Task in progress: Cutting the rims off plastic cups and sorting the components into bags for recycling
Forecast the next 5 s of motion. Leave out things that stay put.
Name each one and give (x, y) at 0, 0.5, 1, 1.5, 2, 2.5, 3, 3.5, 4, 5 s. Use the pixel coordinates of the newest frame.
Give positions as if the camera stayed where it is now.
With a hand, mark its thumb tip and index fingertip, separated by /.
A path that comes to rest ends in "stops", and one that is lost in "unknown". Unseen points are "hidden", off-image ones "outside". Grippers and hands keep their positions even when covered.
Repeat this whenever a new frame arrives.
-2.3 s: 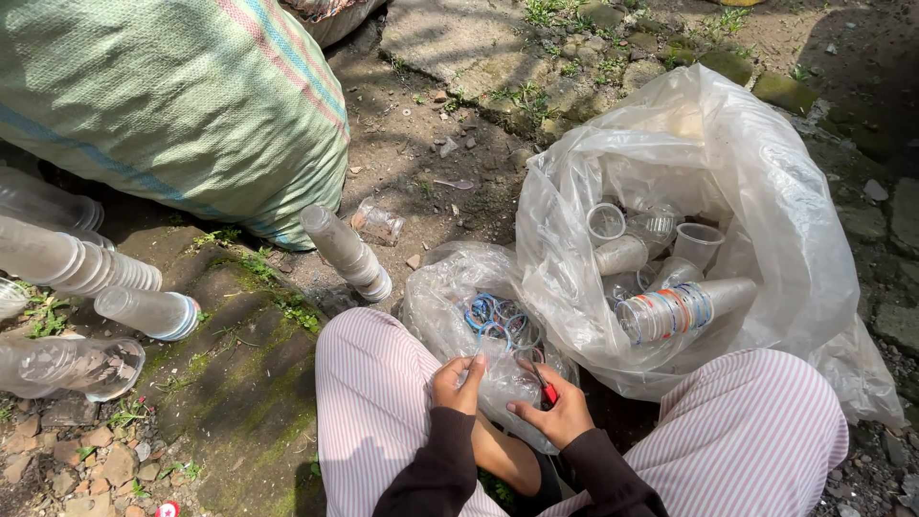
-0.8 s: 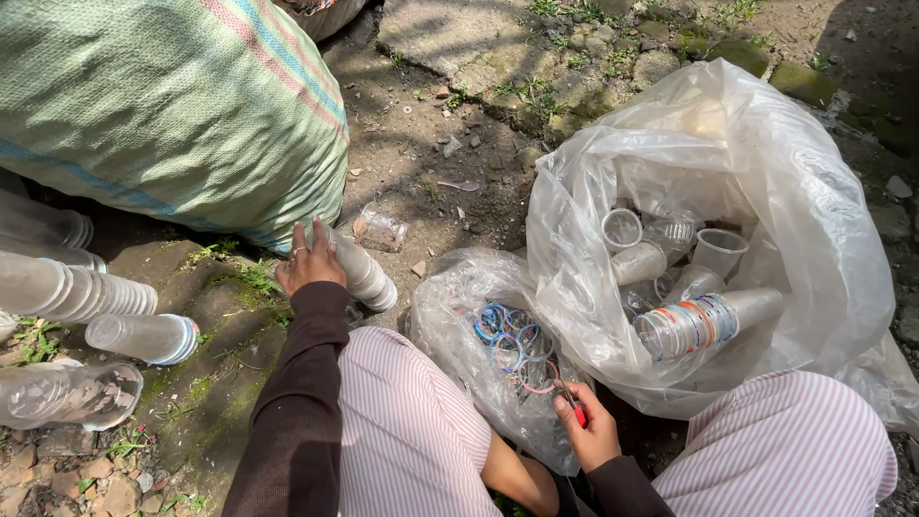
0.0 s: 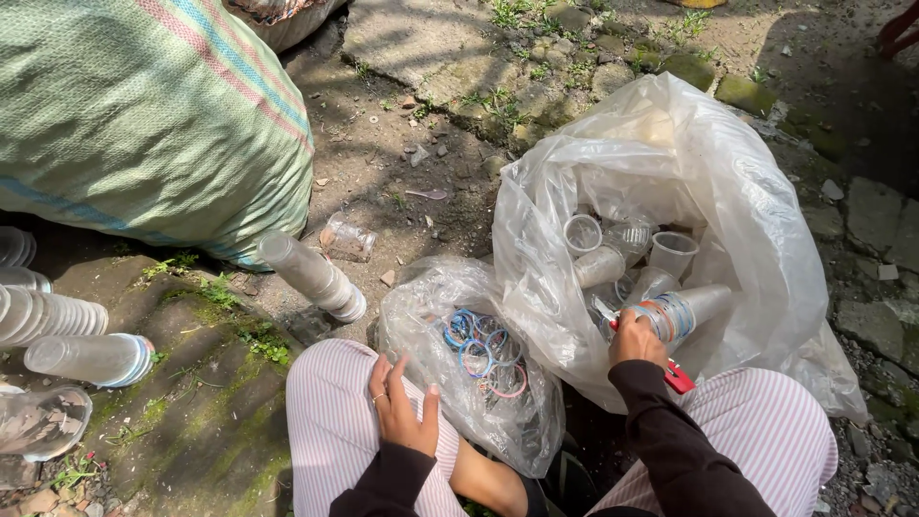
red utility knife: (653, 358) (704, 254) (630, 375) (536, 419) (575, 448) (575, 454) (557, 444) (573, 448) (582, 440) (575, 436)
clear plastic cup: (646, 325) (669, 277) (563, 342) (499, 433) (500, 457) (500, 451) (508, 439) (505, 451) (506, 461) (503, 452)
stack of clear cups with colored rims: (684, 312) (647, 302) (649, 310) stops
blue plastic cup rim: hidden (675, 270) (586, 339) hidden hidden hidden hidden hidden hidden hidden
left hand: (433, 393)/(407, 359) (431, 395)/(409, 365) (508, 434)/(464, 378) (480, 418)/(480, 434) (480, 420)/(480, 420) (479, 428)/(479, 428) (500, 452)/(505, 439) (480, 422)/(484, 412) (485, 427)/(489, 427) (479, 418)/(477, 410)
right hand: (625, 331)/(629, 322) (704, 271)/(718, 266) (607, 345)/(605, 340) (536, 428)/(531, 424) (523, 442)/(533, 425) (521, 443)/(528, 433) (530, 434)/(535, 425) (526, 436)/(535, 421) (523, 440)/(531, 422) (530, 438)/(531, 419)

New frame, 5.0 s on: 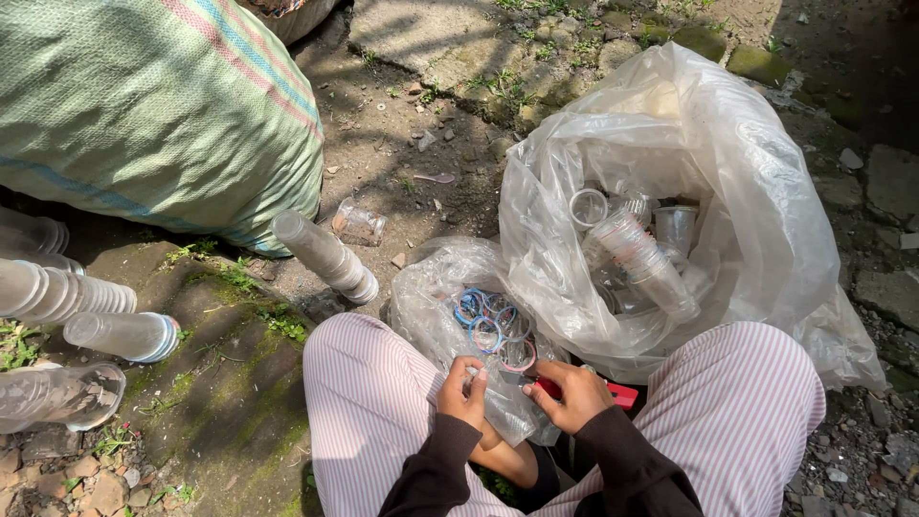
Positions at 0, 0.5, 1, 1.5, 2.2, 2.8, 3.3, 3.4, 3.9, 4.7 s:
red utility knife: (574, 389) (582, 387) (578, 389) (574, 385) (523, 377) (518, 387) (531, 404) (528, 404) (518, 385) (551, 366)
clear plastic cup: (507, 408) (506, 421) (502, 424) (516, 427) (501, 413) (489, 395) (492, 390) (492, 391) (490, 390) (495, 409)
left hand: (483, 378)/(482, 370) (487, 386)/(488, 378) (489, 394)/(493, 387) (503, 394)/(501, 388) (483, 388)/(489, 381) (499, 382)/(497, 385) (507, 381)/(502, 370) (508, 382)/(504, 377) (498, 385)/(496, 381) (494, 393)/(496, 370)
right hand: (531, 391)/(532, 375) (526, 392)/(529, 374) (517, 394)/(524, 377) (522, 376)/(530, 365) (524, 371)/(516, 381) (517, 379)/(503, 369) (523, 376)/(505, 362) (524, 377)/(507, 366) (516, 385)/(498, 368) (545, 373)/(535, 365)

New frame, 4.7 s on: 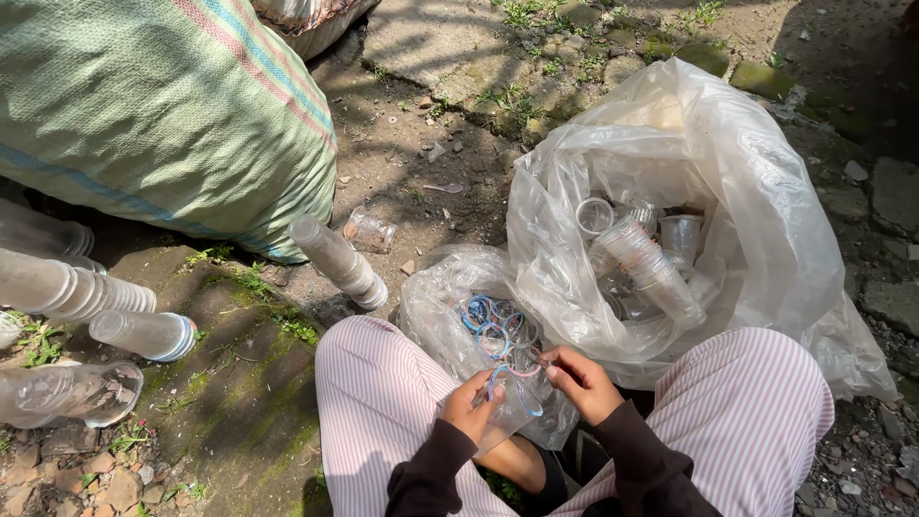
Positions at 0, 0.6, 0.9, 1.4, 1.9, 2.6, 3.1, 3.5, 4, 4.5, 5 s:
red utility knife: (556, 368) (563, 396) (569, 391) (562, 392) (550, 397) (558, 395) (560, 395) (556, 396) (553, 397) (557, 400) (548, 397)
blue plastic cup rim: (514, 391) (507, 396) (501, 387) (501, 390) (504, 390) (508, 390) (517, 402) (512, 399) (503, 384) stops
left hand: (500, 394)/(502, 372) (493, 403)/(491, 397) (489, 397)/(490, 390) (497, 397)/(491, 394) (500, 397)/(497, 394) (505, 400)/(497, 401) (499, 399)/(496, 394) (494, 398)/(491, 391) (494, 397)/(491, 394) (492, 392)/(488, 390) (488, 389)/(486, 380)
right hand: (550, 374)/(540, 367) (532, 407)/(527, 387) (529, 403)/(519, 375) (527, 396)/(522, 377) (523, 393)/(519, 381) (527, 397)/(527, 379) (531, 397)/(531, 380) (527, 398)/(524, 377) (514, 395)/(521, 356) (525, 393)/(508, 365) (517, 394)/(532, 368)

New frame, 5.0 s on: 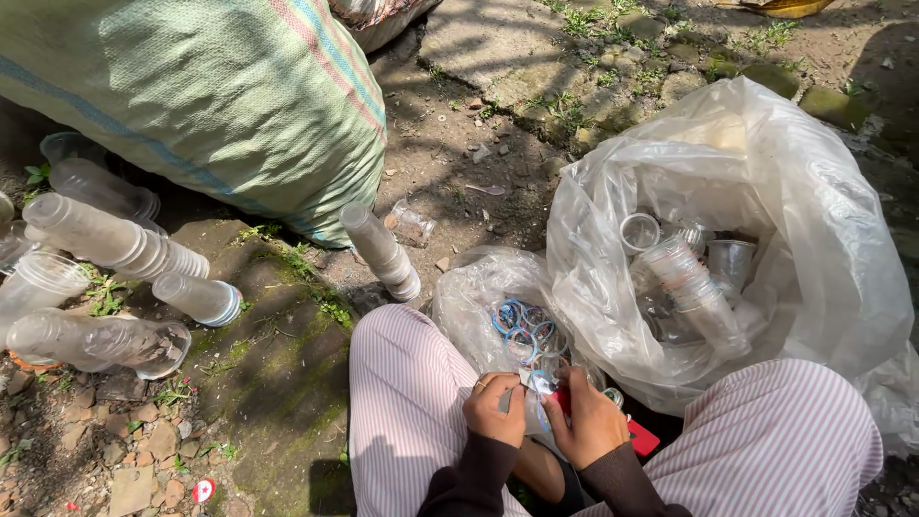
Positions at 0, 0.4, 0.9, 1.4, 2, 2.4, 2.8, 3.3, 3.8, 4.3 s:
red utility knife: (582, 408) (576, 421) (577, 410) (587, 400) (592, 387) (591, 393) (582, 400) stops
blue plastic cup rim: (531, 385) (533, 384) (535, 382) (537, 381) (549, 400) (529, 381) (525, 376) (530, 376) stops
left hand: (520, 393)/(519, 383) (521, 393)/(523, 390) (535, 397)/(536, 394) (521, 383)/(513, 374) (554, 438)/(545, 405) (524, 407)/(532, 383) (523, 400)/(513, 363) (545, 392)/(539, 382) (545, 404)/(538, 390) (536, 399)/(536, 382)
right hand: (550, 401)/(567, 377) (543, 401)/(559, 405) (546, 393)/(560, 396) (560, 401)/(564, 396) (564, 387)/(564, 385) (592, 385)/(581, 385) (572, 406)/(568, 405) (570, 408)/(558, 382) stops

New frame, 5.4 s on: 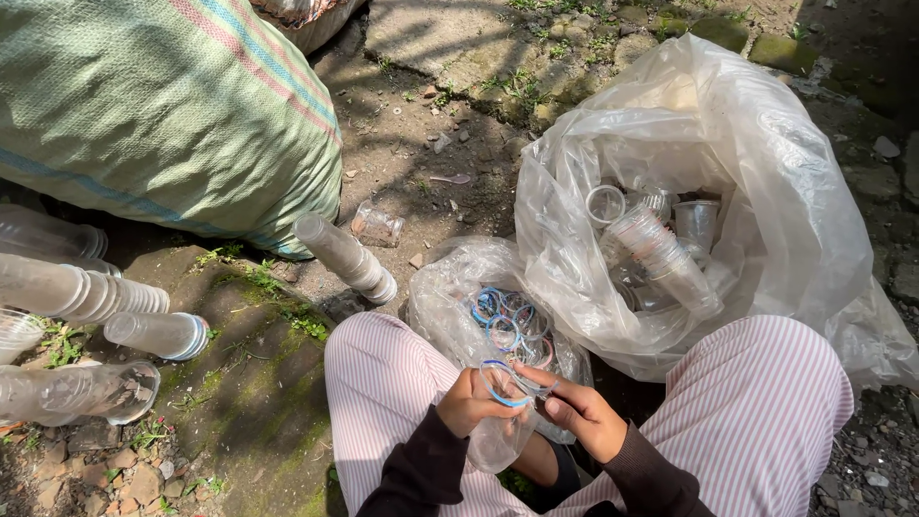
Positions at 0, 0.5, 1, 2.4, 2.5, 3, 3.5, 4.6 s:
red utility knife: (544, 393) (550, 404) (555, 412) (558, 387) (556, 387) (555, 372) (538, 389) (542, 384)
clear plastic cup: (500, 425) (505, 426) (503, 429) (512, 391) (513, 393) (496, 363) (475, 377) (482, 386)
blue plastic cup rim: (504, 385) (515, 393) (512, 394) (523, 368) (526, 372) (524, 356) (513, 365) (522, 361)
left hand: (514, 412)/(520, 406) (519, 421)/(523, 401) (518, 424)/(523, 411) (520, 412)/(509, 368) (517, 420)/(508, 369) (499, 376)/(503, 373) (507, 376)/(507, 371) (523, 391)/(523, 378)
right hand: (549, 406)/(522, 373) (551, 409)/(529, 394) (559, 416)/(530, 386) (557, 392)/(547, 366) (556, 397)/(540, 364) (555, 384)/(553, 358) (531, 399)/(532, 367) (539, 390)/(533, 366)

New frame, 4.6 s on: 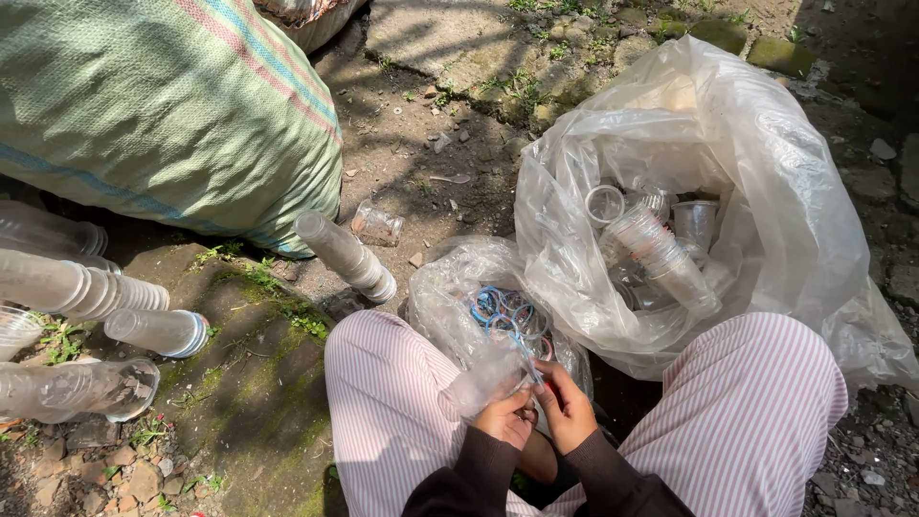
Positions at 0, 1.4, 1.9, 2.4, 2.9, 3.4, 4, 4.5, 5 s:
red utility knife: (541, 383) (559, 397) (560, 398) (565, 395) (561, 363) (556, 372) (557, 374) (599, 336) (702, 304)
clear plastic cup: (481, 385) (478, 376) (481, 382) (485, 394) (440, 369) (266, 247) (309, 212) (334, 231) (338, 223)
blue plastic cup rim: (521, 360) (514, 359) (506, 351) (506, 330) stops
left hand: (522, 390)/(523, 378) (507, 378)/(513, 378) (514, 386)/(514, 383) (516, 393)/(517, 389) (480, 389)/(470, 357) (276, 234)/(272, 235) (319, 214)/(292, 180) (355, 239)/(317, 202) (375, 262)/(331, 231)
right hand: (538, 389)/(533, 365) (538, 395)/(538, 372) (531, 396)/(534, 352) (538, 393)/(535, 364) (556, 364)/(550, 348) (556, 374)/(546, 370) (558, 371)/(545, 370) (574, 336)/(577, 327) (666, 312)/(698, 307)

